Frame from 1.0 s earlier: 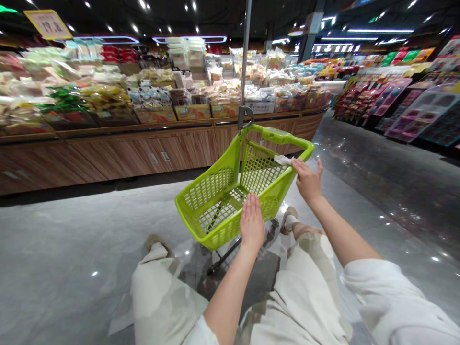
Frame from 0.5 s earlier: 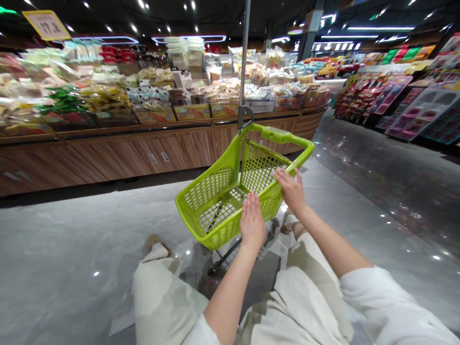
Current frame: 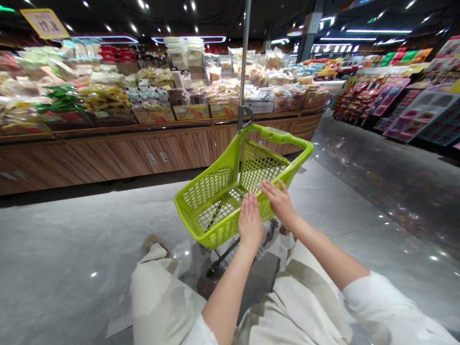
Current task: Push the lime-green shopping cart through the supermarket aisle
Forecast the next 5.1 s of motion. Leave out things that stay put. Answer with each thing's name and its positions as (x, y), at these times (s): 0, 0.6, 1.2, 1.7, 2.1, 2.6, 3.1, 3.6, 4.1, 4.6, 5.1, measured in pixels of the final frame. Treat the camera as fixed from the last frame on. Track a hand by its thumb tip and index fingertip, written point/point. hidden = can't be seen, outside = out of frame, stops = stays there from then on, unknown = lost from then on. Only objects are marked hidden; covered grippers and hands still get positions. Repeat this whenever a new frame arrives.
lime-green shopping cart: (236, 192) (237, 189) (238, 189) (238, 189) (238, 189) (238, 190) (238, 189) (237, 189) (234, 193) (225, 199) (225, 195)
small white wipe: (259, 186) (267, 176) (282, 165) (273, 173) (280, 168) (273, 173) (275, 169) (273, 172) (290, 163) (272, 173) (269, 171)
left hand: (256, 216)/(254, 195) (253, 215)/(252, 193) (255, 215)/(253, 192) (255, 214)/(253, 192) (255, 214)/(253, 192) (255, 214)/(253, 192) (255, 214)/(252, 193) (254, 214)/(252, 192) (245, 222)/(244, 200) (274, 210)/(270, 186) (267, 209)/(265, 183)
right hand: (276, 194)/(262, 182) (283, 185)/(268, 176) (291, 179)/(281, 165) (281, 187)/(269, 173) (287, 181)/(277, 168) (281, 186)/(269, 173) (283, 183)/(274, 171) (280, 183)/(270, 173) (309, 174)/(298, 159) (289, 191)/(272, 178) (293, 186)/(275, 174)

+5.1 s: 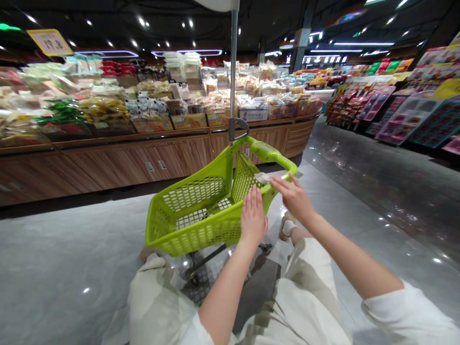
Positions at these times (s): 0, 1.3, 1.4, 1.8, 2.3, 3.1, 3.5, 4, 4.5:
small white wipe: (262, 177) (274, 173) (258, 181) (284, 169) (289, 163) (284, 168) (283, 167) (290, 162) (278, 172)
right hand: (286, 191)/(268, 180) (286, 191)/(273, 175) (274, 197)/(260, 185) (294, 185)/(281, 170) (301, 183)/(289, 166) (297, 183)/(282, 171) (300, 181)/(285, 168) (307, 179)/(294, 164) (298, 184)/(283, 170)

